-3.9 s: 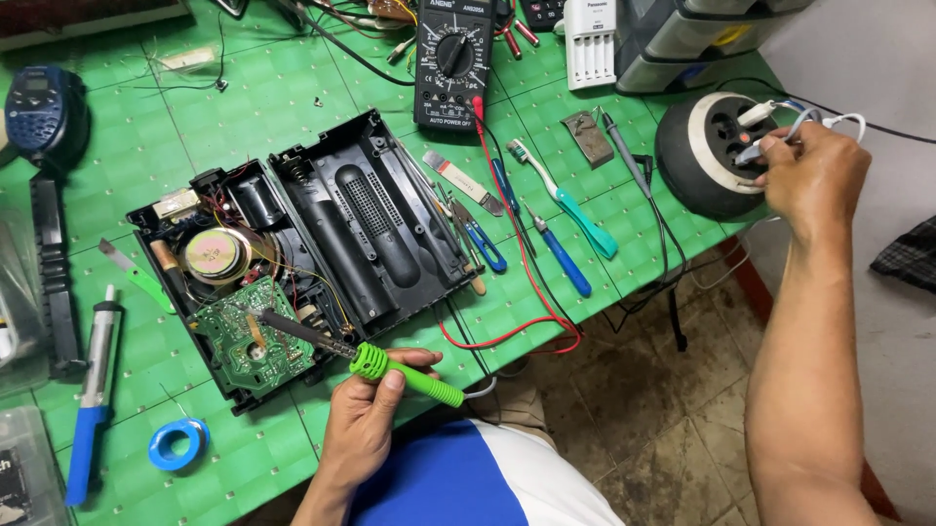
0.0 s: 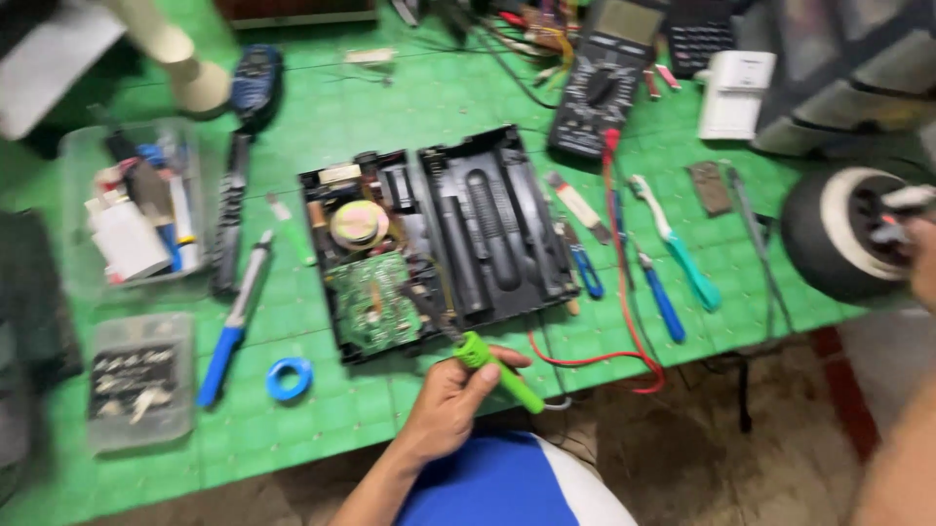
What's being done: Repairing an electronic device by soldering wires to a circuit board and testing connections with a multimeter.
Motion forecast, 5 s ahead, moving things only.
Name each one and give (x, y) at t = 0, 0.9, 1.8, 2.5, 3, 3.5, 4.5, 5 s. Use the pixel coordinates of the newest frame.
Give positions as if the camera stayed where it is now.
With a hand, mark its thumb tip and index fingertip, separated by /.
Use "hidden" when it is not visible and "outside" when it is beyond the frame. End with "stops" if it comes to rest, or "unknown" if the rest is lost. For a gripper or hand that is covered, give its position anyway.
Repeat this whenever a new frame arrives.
green-handled soldering iron: (472, 352) (472, 359) (476, 358) (476, 361) (475, 362) (473, 360) (500, 387) (498, 390)
white power plug: (895, 232) (901, 241) outside hidden hidden hidden hidden hidden
left hand: (498, 366)/(523, 365) (498, 376)/(524, 369) (502, 374)/(528, 372) (497, 376)/(521, 366) (499, 374)/(520, 366) (495, 378)/(518, 369) (424, 421)/(450, 324) (407, 435)/(462, 336)
right hand: (917, 221)/(902, 232) (912, 226)/(930, 244) (891, 227)/(893, 227) unknown

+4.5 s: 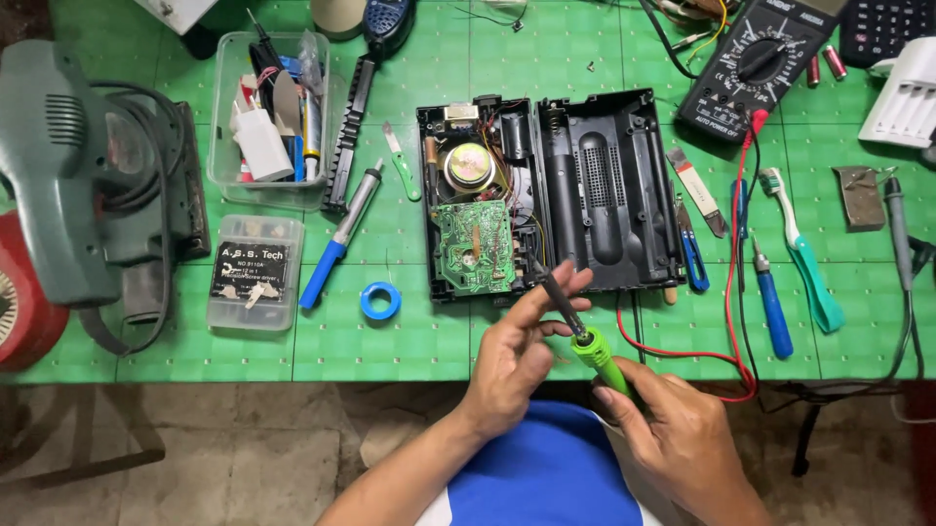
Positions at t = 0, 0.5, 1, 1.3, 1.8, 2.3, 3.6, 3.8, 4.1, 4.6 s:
green-handled soldering iron: (591, 348) (589, 350) (591, 348) (596, 351) (600, 349) (599, 350) (607, 347) stops
left hand: (544, 351)/(568, 268) (530, 359)/(580, 282) (519, 362)/(566, 269) (512, 355)/(560, 265) (509, 351)/(560, 261) (511, 353)/(598, 308) (515, 356)/(575, 282) (508, 348)/(595, 306) (505, 347)/(577, 279) (513, 345)/(597, 300)
right hand: (605, 395)/(606, 365) (604, 398)/(607, 367) (607, 399)/(610, 369) (611, 402)/(618, 370) (616, 401)/(623, 365) (616, 400)/(621, 366) (632, 397)/(628, 362) (629, 391)/(634, 357) (636, 378)/(641, 350) (631, 378)/(635, 350)

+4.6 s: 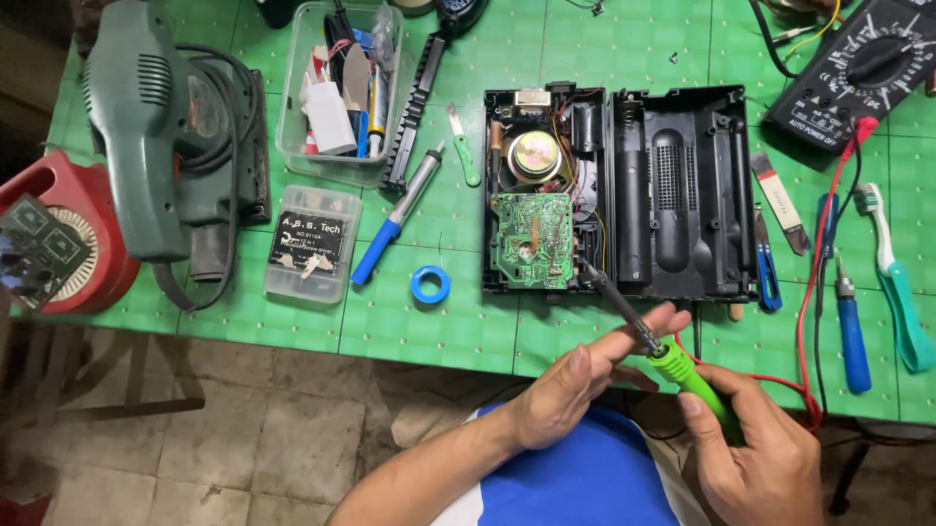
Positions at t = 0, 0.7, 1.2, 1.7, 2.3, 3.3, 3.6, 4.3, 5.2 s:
green-handled soldering iron: (671, 362) (709, 363) (740, 334) (782, 260) (769, 173) (731, 156) stops
blue solder wire spool: (430, 285) (430, 285) (413, 271) (474, 166) (568, 109) (607, 93) (613, 96) (615, 95) (507, 96)
left hand: (583, 351)/(669, 312) (473, 315)/(438, 289) (433, 266)/(408, 248) (499, 162)/(500, 132) (597, 108)/(584, 94) (615, 98)/(620, 54) (620, 103)/(630, 54) (619, 105)/(630, 55) (548, 82)/(545, 87)
right hand: (692, 397)/(700, 368) (728, 390)/(742, 365) (768, 358)/(778, 336) (812, 287)/(819, 269) (796, 183)/(799, 168) (758, 161)/(762, 151) (756, 160)/(760, 149) (759, 159)/(764, 148) (755, 176)/(732, 184)

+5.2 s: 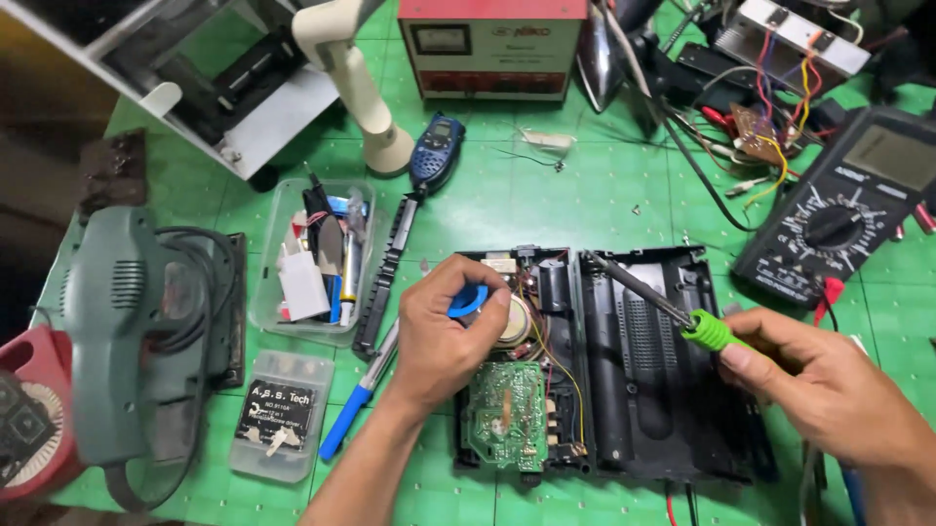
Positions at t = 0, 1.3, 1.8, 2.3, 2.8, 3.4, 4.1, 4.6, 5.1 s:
green-handled soldering iron: (708, 330) (701, 348) (695, 346) (676, 345) (669, 355) stops
blue solder wire spool: (467, 302) (486, 318) stops
left hand: (504, 293)/(502, 298) (521, 305)/(514, 294) (516, 313)/(515, 325) stops
right hand: (731, 352)/(710, 354) (722, 360)/(685, 368) (716, 360)/(687, 360) (698, 361)/(677, 363) (691, 370)/(669, 373) (689, 373)/(665, 372) (689, 373)/(665, 372) (688, 374)/(667, 367) (686, 380)/(673, 361)

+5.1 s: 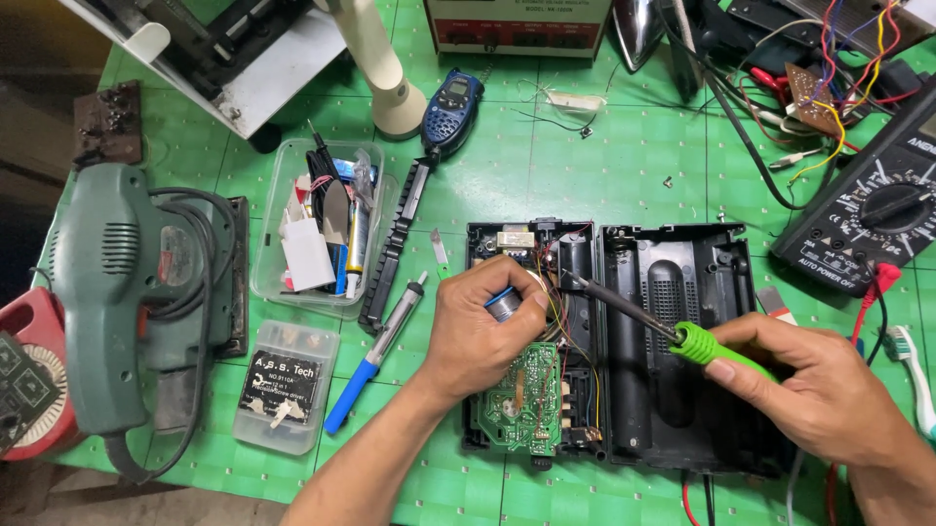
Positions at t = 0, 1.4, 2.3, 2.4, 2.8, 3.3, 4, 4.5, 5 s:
green-handled soldering iron: (693, 343) (690, 340) outside outside outside outside stops
blue solder wire spool: (503, 304) (504, 307) (421, 346) (388, 388) (385, 452) (403, 449) (396, 447) stops
left hand: (541, 297)/(535, 311) (542, 299)/(533, 315) (452, 330)/(455, 319) (417, 364)/(417, 358) (407, 432)/(396, 419) (419, 425)/(408, 417) stops
right hand: (716, 368)/(701, 347) (713, 368)/(708, 346) outside outside outside outside outside outside outside

